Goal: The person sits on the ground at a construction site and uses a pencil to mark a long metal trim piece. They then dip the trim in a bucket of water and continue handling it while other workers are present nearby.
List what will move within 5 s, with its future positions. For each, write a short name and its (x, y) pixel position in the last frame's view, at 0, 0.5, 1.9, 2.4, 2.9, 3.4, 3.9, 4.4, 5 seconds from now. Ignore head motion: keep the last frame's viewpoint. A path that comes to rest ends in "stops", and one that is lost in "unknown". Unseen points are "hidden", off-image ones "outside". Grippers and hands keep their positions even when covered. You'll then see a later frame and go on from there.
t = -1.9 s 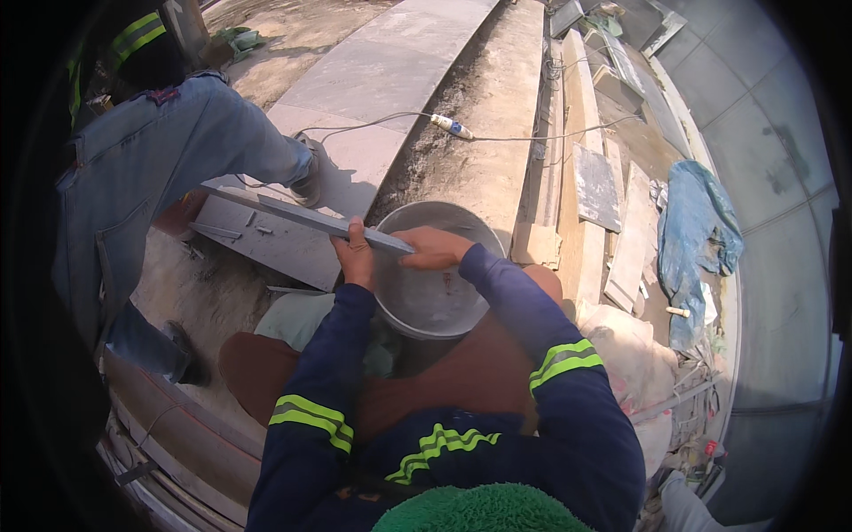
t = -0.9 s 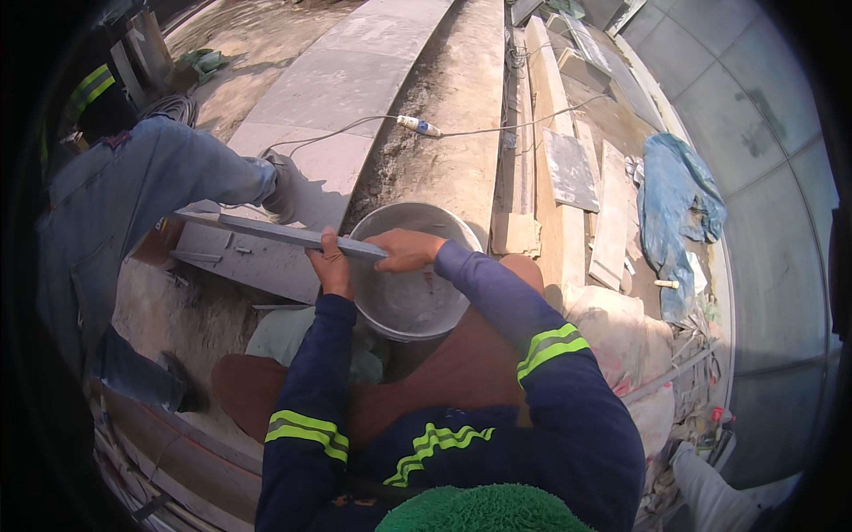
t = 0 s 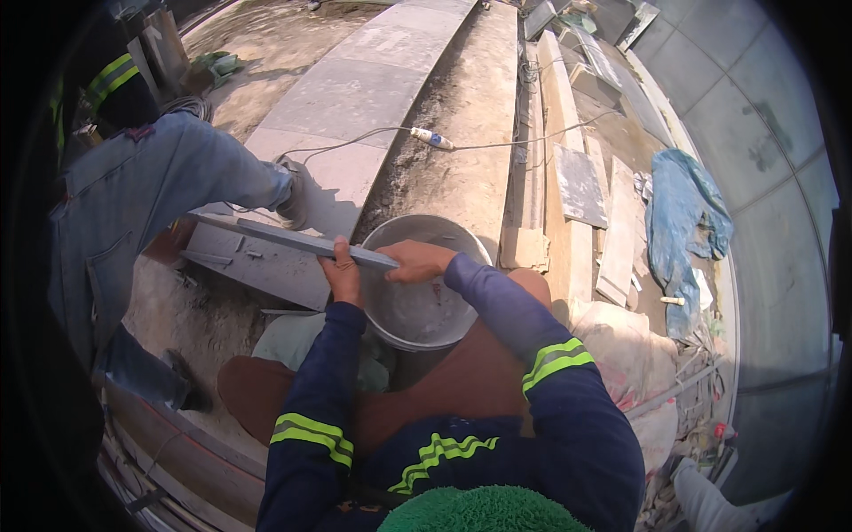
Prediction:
long gray metal trim piece: (290, 238) (290, 235) (285, 235) (287, 232) (277, 228) (275, 227) (273, 227) (277, 229) (289, 234)

